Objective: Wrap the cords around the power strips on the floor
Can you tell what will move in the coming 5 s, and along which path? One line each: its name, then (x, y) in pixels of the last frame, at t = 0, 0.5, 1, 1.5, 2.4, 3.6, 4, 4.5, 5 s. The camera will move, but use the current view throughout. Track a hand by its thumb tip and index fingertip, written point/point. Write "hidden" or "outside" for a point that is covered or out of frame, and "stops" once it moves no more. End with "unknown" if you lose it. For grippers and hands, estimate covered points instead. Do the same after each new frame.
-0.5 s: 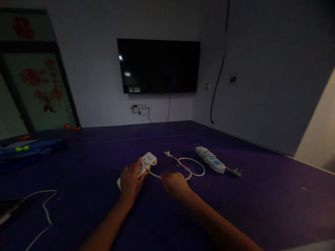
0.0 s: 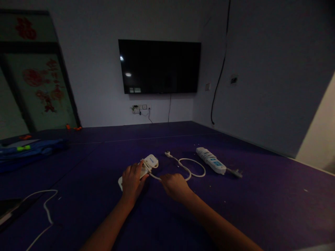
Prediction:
white power strip with cord: (143, 169) (143, 171) (150, 176) (153, 183) (161, 192) (156, 177) (149, 169) (149, 171) (150, 173)
left hand: (146, 173)/(143, 161) (148, 175)/(144, 162) (150, 182)/(152, 167) (156, 194)/(159, 175) (164, 208)/(166, 179) (161, 188)/(153, 168) (153, 176)/(144, 163) (152, 176)/(144, 164) (155, 178)/(148, 165)
right hand: (163, 183)/(163, 184) (162, 183)/(162, 184) (162, 178)/(163, 174) (160, 180)/(163, 174) (163, 183)/(160, 178) (162, 179)/(160, 177) (162, 180)/(160, 181) (162, 185)/(159, 186) (162, 189)/(161, 188)

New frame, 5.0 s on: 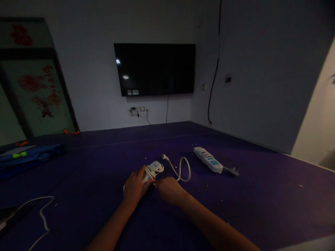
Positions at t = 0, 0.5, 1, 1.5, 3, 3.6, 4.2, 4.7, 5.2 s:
white power strip with cord: (147, 175) (148, 178) (148, 179) (148, 179) (149, 178) (146, 178) (147, 179) (147, 179) (150, 184)
left hand: (153, 179)/(145, 167) (153, 182)/(148, 170) (151, 179)/(149, 172) (147, 177)/(148, 169) (149, 180)/(152, 173) (147, 182)/(138, 176) (150, 183)/(140, 184) (151, 185)/(142, 179) (154, 193)/(146, 181)
right hand: (160, 190)/(158, 190) (157, 192)/(158, 191) (158, 191)/(157, 190) (158, 192)/(158, 190) (158, 193)/(157, 190) (158, 193)/(156, 189) (163, 192)/(166, 187) (160, 187)/(161, 184) (157, 190)/(156, 182)

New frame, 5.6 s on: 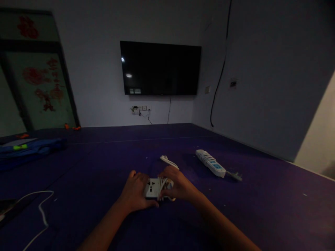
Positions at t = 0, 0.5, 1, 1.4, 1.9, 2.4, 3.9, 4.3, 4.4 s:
white power strip with cord: (154, 188) (156, 188) (150, 175) (163, 193) (170, 200) (158, 181) (164, 186) (161, 181) (160, 179)
left hand: (160, 209)/(150, 186) (160, 203)/(150, 186) (153, 186)/(148, 174) (166, 215)/(159, 185) (174, 226)/(165, 194) (164, 199)/(153, 178) (169, 203)/(156, 183) (165, 193)/(159, 183) (164, 191)/(159, 183)
right hand: (159, 198)/(158, 179) (165, 183)/(164, 165) (174, 167)/(169, 159) (169, 172)/(167, 156) (173, 166)/(173, 171) (180, 169)/(177, 164) unknown

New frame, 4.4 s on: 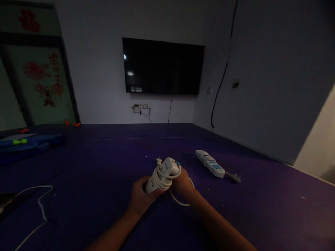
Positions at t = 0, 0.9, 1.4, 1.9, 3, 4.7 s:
white power strip with cord: (159, 178) (142, 168) (143, 166) (140, 166) (147, 171) (129, 162)
left hand: (163, 189)/(158, 181) (145, 170)/(141, 174) (148, 173)/(136, 166) (144, 171)/(137, 171) (154, 181)/(138, 165) (135, 165)/(128, 170)
right hand: (167, 174)/(163, 170) (164, 176)/(164, 177) (162, 178)/(161, 175) (160, 184)/(156, 176) (161, 187)/(158, 186) unknown

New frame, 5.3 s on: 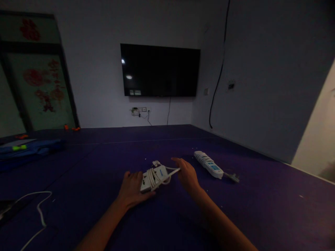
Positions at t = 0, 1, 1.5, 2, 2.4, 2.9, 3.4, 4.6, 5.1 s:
white power strip with cord: (150, 180) (165, 206) (165, 199) (150, 176) (136, 171) (138, 170) (142, 168) (126, 166) (139, 167)
left hand: (155, 192)/(145, 179) (165, 230)/(162, 192) (167, 226)/(159, 186) (153, 187)/(146, 168) (137, 172)/(140, 172) (138, 169)/(141, 173) (146, 172)/(140, 174) (131, 165)/(129, 170) (143, 171)/(135, 172)
right hand: (181, 170)/(170, 161) (175, 174)/(165, 170) (168, 177)/(161, 172) (161, 177)/(156, 174) (154, 181)/(148, 177) (153, 184)/(145, 176) (153, 188)/(147, 186) (161, 173)/(161, 175) (159, 182)/(156, 179)

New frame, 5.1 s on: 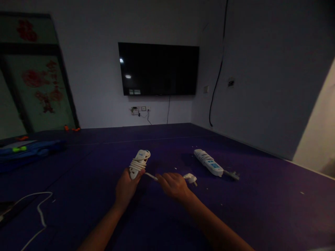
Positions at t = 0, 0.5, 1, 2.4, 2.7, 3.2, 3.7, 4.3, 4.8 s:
white power strip with cord: (138, 166) (145, 173) (156, 184) (152, 175) (141, 170) (138, 167) (146, 170) (155, 168) hidden
left hand: (142, 170)/(135, 172) (145, 175)/(141, 178) (162, 204)/(152, 180) (154, 185)/(144, 167) (141, 170)/(141, 171) (142, 170)/(132, 166) (140, 170)/(143, 165) (152, 175)/(151, 167) (151, 175)/(150, 170)
right hand: (159, 181)/(155, 178) (158, 186)/(154, 183) (161, 182)/(163, 176) (157, 180)/(151, 180) (153, 183)/(150, 187) (144, 193)/(144, 179) (149, 188)/(153, 178) (162, 173)/(164, 169) unknown

